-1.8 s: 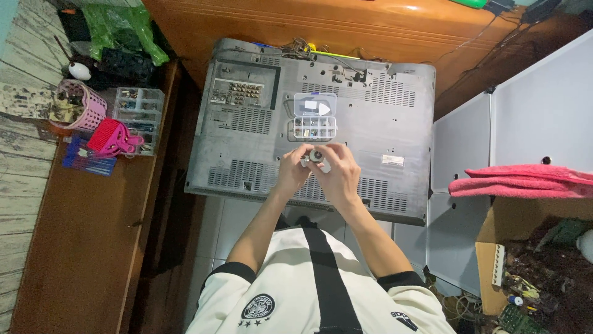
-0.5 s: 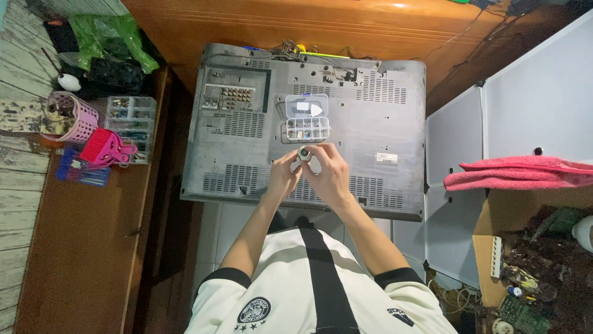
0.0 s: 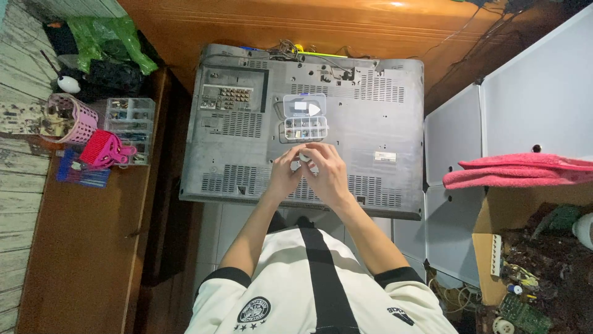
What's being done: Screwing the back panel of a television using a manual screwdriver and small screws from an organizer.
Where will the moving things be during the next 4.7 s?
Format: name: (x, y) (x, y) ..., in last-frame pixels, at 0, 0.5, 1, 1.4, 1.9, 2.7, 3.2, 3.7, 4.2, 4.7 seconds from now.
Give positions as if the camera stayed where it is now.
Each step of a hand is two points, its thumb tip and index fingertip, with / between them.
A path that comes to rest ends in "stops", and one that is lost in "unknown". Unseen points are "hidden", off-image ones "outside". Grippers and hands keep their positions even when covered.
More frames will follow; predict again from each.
small white and silver cylindrical tool: (304, 157) (308, 155) (308, 161) (305, 166) (301, 172) (304, 152) stops
left hand: (308, 161)/(308, 148) (311, 160)/(309, 148) (316, 166)/(313, 152) (309, 170)/(309, 155) (314, 172)/(314, 161) (307, 163)/(311, 145) (305, 162)/(305, 147) (305, 158)/(309, 143) (307, 159)/(311, 146) (304, 156)/(311, 149)
right hand: (302, 161)/(300, 152) (298, 160)/(306, 150) (303, 164)/(306, 155) (302, 172)/(303, 158) (298, 176)/(300, 164) (303, 158)/(304, 142) (294, 159)/(300, 145) (294, 154)/(299, 143) (298, 153)/(307, 141) (299, 156)/(301, 144)

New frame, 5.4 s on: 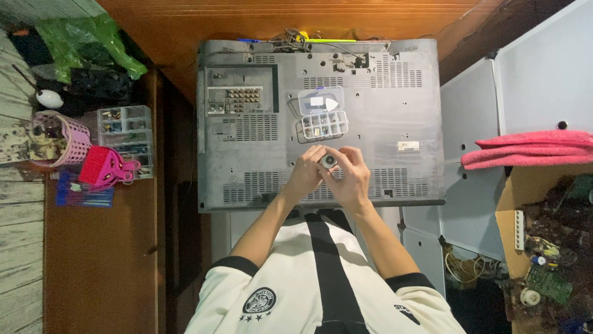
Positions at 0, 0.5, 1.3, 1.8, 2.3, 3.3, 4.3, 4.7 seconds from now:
right hand: (321, 165)/(327, 150) (321, 164)/(324, 147) (328, 157)/(330, 147) (329, 158)/(331, 153) (329, 166)/(330, 154) (329, 168)/(324, 151) (330, 167)/(327, 152) (338, 167)/(332, 152)

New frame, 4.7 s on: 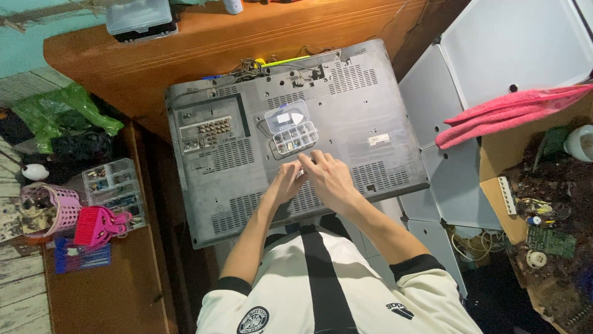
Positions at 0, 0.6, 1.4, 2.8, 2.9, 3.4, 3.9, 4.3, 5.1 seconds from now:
left hand: (310, 172)/(314, 167) (312, 166)/(308, 169) (307, 162)/(300, 166) (312, 178)/(305, 168) (315, 181)/(310, 160) (315, 172)/(316, 159) (316, 171)/(316, 152) (313, 170)/(309, 152) (312, 174)/(311, 156)
right hand: (313, 175)/(303, 162) (301, 173)/(299, 164) (298, 170)/(301, 153) (298, 179)/(303, 166) (298, 176)/(305, 165) (305, 170)/(304, 160) (307, 170)/(312, 160) (306, 168)/(304, 158) (303, 175)/(304, 161)

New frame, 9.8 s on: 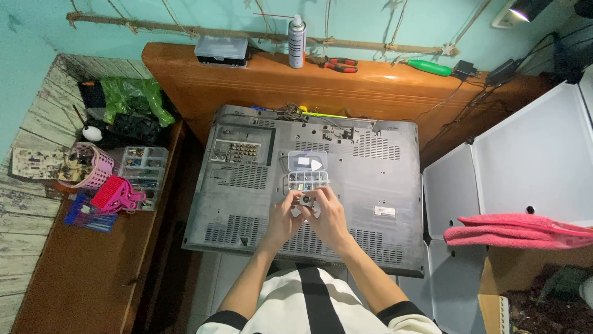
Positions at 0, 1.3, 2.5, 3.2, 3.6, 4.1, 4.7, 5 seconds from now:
left hand: (312, 210)/(305, 197) (308, 209)/(306, 196) (307, 212)/(309, 196) (311, 209)/(311, 191) (311, 211)/(312, 201) (311, 208)/(302, 189) (309, 212)/(302, 219) (314, 214)/(308, 218)
right hand: (303, 208)/(307, 196) (298, 209)/(298, 199) (296, 204)/(303, 197) (300, 207)/(301, 198) (297, 205)/(299, 198) (301, 201)/(303, 195) (286, 205)/(302, 213) (281, 208)/(293, 204)

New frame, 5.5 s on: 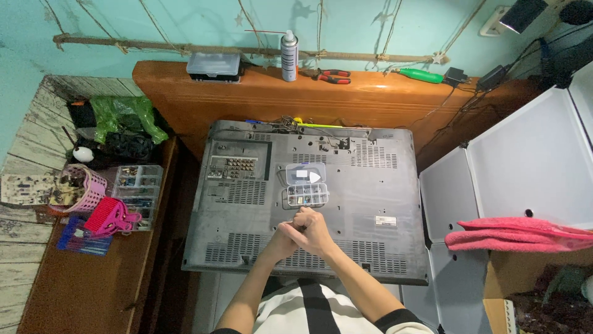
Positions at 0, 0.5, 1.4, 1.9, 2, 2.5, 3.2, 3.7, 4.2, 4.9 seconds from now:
small white and silver cylindrical tool: (301, 227) (296, 232) (296, 232) (288, 237) (291, 237) (300, 235) (304, 226) (301, 227) (303, 231) (300, 223)
left hand: (310, 233)/(306, 235) (302, 230)/(302, 231) (304, 232)/(307, 234) (274, 247)/(276, 247) (272, 249)/(275, 249) (310, 234)/(313, 232) (304, 232)/(309, 232) (305, 230)/(304, 235) (302, 236)/(308, 222) (298, 227)/(301, 222)
right hand: (282, 222)/(298, 236) (277, 225)/(291, 237) (276, 230)/(286, 239) (270, 236)/(280, 243) (272, 236)/(281, 242) (279, 230)/(284, 236) (286, 221)/(293, 229) (284, 224)/(290, 223) (286, 219)/(296, 229) (285, 229)/(286, 218)

